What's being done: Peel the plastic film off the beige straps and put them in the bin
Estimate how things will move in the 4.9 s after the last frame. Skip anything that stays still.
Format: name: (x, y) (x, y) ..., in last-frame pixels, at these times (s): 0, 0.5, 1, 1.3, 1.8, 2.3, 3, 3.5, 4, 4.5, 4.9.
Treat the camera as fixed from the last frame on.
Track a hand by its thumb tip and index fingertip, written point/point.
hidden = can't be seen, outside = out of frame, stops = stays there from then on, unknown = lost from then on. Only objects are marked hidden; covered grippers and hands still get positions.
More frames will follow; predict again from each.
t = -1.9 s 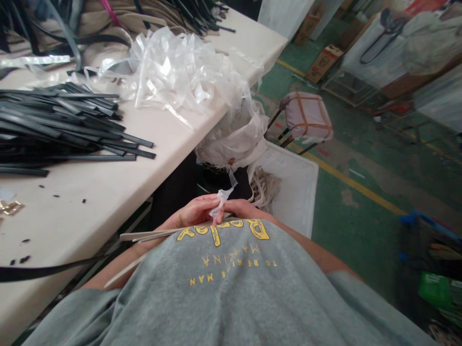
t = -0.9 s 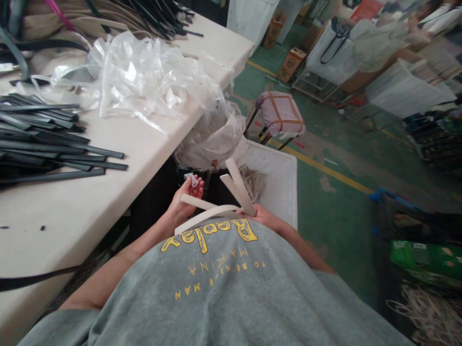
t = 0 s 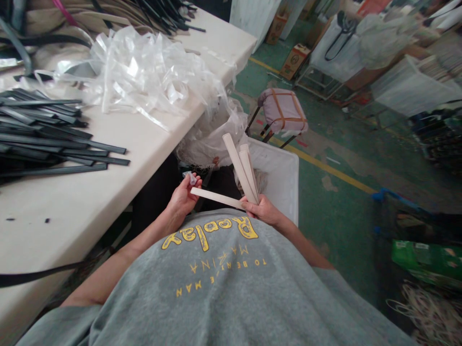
bunch of beige straps: (240, 181) (243, 178) (225, 177) (206, 193) (229, 196) (223, 196) (211, 189) (211, 188) (215, 182) (222, 177) (225, 186)
clear plastic film sleeve: (192, 179) (191, 178) (195, 183) (188, 183) (200, 183) (193, 181) (203, 177) (204, 175) (201, 172) (203, 173) (208, 176)
left hand: (189, 176)/(193, 173) (191, 176)/(195, 175) (204, 188)/(205, 188) (198, 190)/(200, 189) (219, 190)/(218, 191) (218, 188)/(215, 186) (212, 187)/(209, 181) (213, 184)/(209, 181) (210, 178)/(207, 176) (210, 178)/(206, 176) (215, 180)/(212, 180)
right hand: (239, 204)/(239, 208) (240, 199)/(239, 202) (226, 197)/(222, 198) (223, 203)/(215, 196) (254, 198)/(240, 185) (248, 196)/(229, 181) (233, 190)/(223, 177) (234, 191)/(223, 178) (234, 187)/(226, 178) (234, 184)/(231, 184) (239, 192)/(232, 183)

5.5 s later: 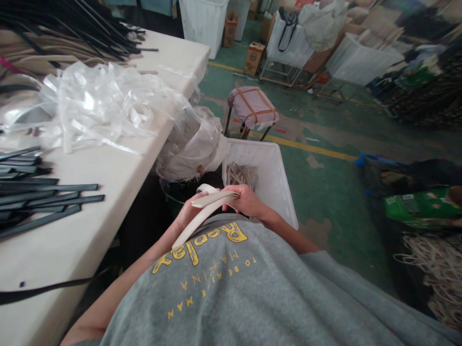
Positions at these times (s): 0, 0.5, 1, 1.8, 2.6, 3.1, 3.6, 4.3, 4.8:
bunch of beige straps: (213, 200) (308, 190) (250, 175) (264, 145) (241, 160) (265, 173) (282, 144) (204, 167) (186, 165)
clear plastic film sleeve: (204, 188) (231, 185) (212, 165) (233, 178) (229, 178) (245, 170) (258, 164) hidden hidden
left hand: (207, 192)/(214, 190) (175, 175)/(176, 170) (221, 190)/(221, 193) (229, 199)/(229, 204) (242, 184)/(239, 173) unknown
right hand: (226, 204)/(219, 202) (335, 196)/(312, 195) (258, 167)/(252, 167) (253, 142)/(248, 152) (244, 164)/(239, 167) (266, 166)/(260, 167) (287, 152)/(287, 146) (204, 186)/(209, 202) (188, 176)/(187, 188)

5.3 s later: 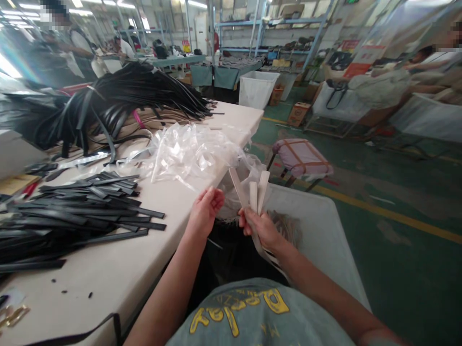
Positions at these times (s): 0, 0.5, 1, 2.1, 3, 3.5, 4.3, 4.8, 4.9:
bunch of beige straps: (251, 199) (288, 220) (289, 227) (219, 185) (229, 184) (289, 257) (274, 266) (276, 265) (272, 257)
clear plastic film sleeve: hidden hidden hidden (223, 226) (216, 215) (220, 209) (221, 210) (222, 203) (227, 202)
left hand: (215, 192)/(215, 200) (239, 189)/(233, 182) (238, 172)/(235, 175) (224, 214)/(224, 219) (236, 237)/(231, 238) (235, 232)/(236, 232) (237, 232)/(239, 234) (251, 241)/(248, 243) (259, 246)/(255, 247)
right hand: (246, 210)/(240, 217) (280, 226)/(272, 230) (280, 231)/(272, 236) (218, 198)/(215, 205) (226, 194)/(222, 204) (287, 272)/(289, 291) (280, 286)/(285, 302) (273, 278)/(278, 294) (271, 272)/(272, 286)

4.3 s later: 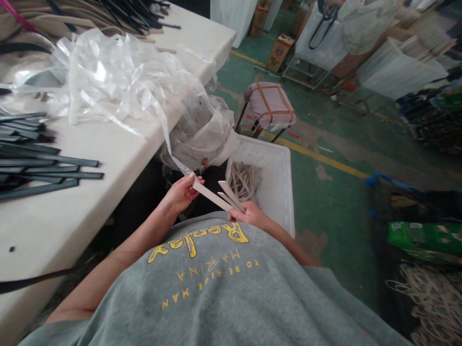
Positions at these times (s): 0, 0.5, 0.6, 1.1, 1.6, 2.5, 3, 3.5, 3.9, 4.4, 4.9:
bunch of beige straps: (225, 198) (227, 197) (224, 192) (238, 192) (281, 212) (224, 195) (224, 195) (214, 182) (205, 185) (212, 183) (224, 184)
clear plastic film sleeve: (173, 154) (173, 147) (179, 144) (206, 158) (231, 155) (188, 188) (195, 187) (194, 190) (194, 188) (199, 185) (195, 180)
left hand: (194, 175)/(194, 177) (206, 181)/(203, 183) (213, 184)/(210, 186) (232, 198)/(233, 198) (265, 221)/(266, 214) (205, 191)/(205, 193) (207, 193)/(207, 193) (195, 193)/(197, 192) (207, 191)/(205, 191) (208, 185)/(204, 187) (204, 181)/(200, 183)
right hand: (227, 211)/(231, 222) (223, 206)/(227, 217) (221, 203)/(223, 213) (234, 202)/(237, 214) (262, 212)/(261, 222) (230, 199)/(238, 207) (225, 198)/(232, 204) (215, 192)/(221, 199) (214, 191)/(221, 198) (216, 192)/(223, 199) (221, 193)/(226, 200)

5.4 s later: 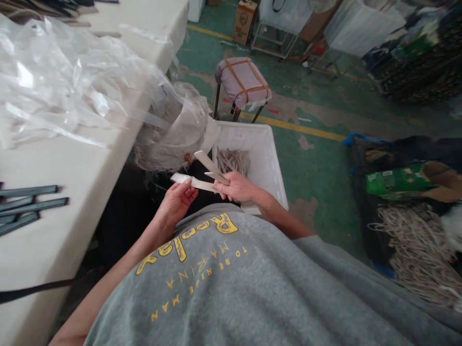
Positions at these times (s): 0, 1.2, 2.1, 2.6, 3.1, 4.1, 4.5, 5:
bunch of beige straps: (212, 172) (356, 175) (239, 143) (309, 141) (280, 154) (120, 116) (129, 99) (129, 109)
clear plastic film sleeve: (180, 179) (218, 200) (228, 173) (229, 174) hidden hidden hidden hidden
clear plastic film sleeve: hidden hidden hidden hidden hidden (150, 166) (158, 165) (160, 173)
left hand: (192, 179)/(188, 180) (197, 168)/(199, 168) (235, 159)/(236, 170) (216, 156)/(216, 154) (164, 118)/(160, 123) (162, 174)/(160, 173) (168, 189)/(171, 185) (175, 189)/(180, 191)
right hand: (210, 187)/(217, 193) (318, 157)/(309, 178) (232, 145)/(222, 150) (301, 131)/(285, 139) (273, 155)/(268, 150) (133, 145)/(141, 150) (138, 130)/(144, 133) (132, 129)/(142, 138)

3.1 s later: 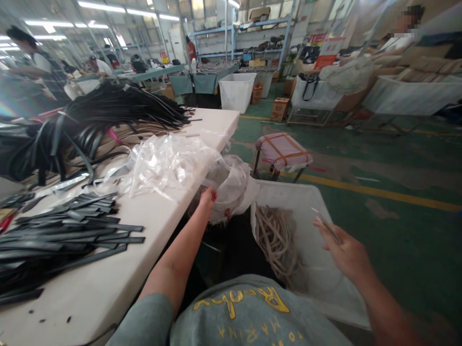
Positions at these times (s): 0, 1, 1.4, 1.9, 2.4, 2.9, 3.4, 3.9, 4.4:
bunch of beige straps: (328, 229) (191, 184) (198, 174) (196, 179) (229, 233) (228, 240) (234, 239) (251, 246) (232, 243)
clear plastic film sleeve: hidden (201, 222) (206, 221) (205, 228) (197, 232) (202, 233) (212, 242) stops
left hand: (215, 182)/(211, 185) (208, 231)/(206, 229) (211, 247)/(212, 242) (216, 248)/(218, 250) (197, 225)/(198, 231) (205, 230)/(206, 234) (215, 240)/(214, 243) (220, 247)/(220, 250) (223, 246)/(223, 247)
right hand: (320, 229)/(313, 221) (193, 204)/(197, 207) (198, 192)/(201, 194) (194, 191)/(199, 197) (225, 248)/(232, 269) (223, 259)/(232, 276) (231, 256)/(227, 256) (248, 261)/(237, 243) (243, 253)/(232, 237)

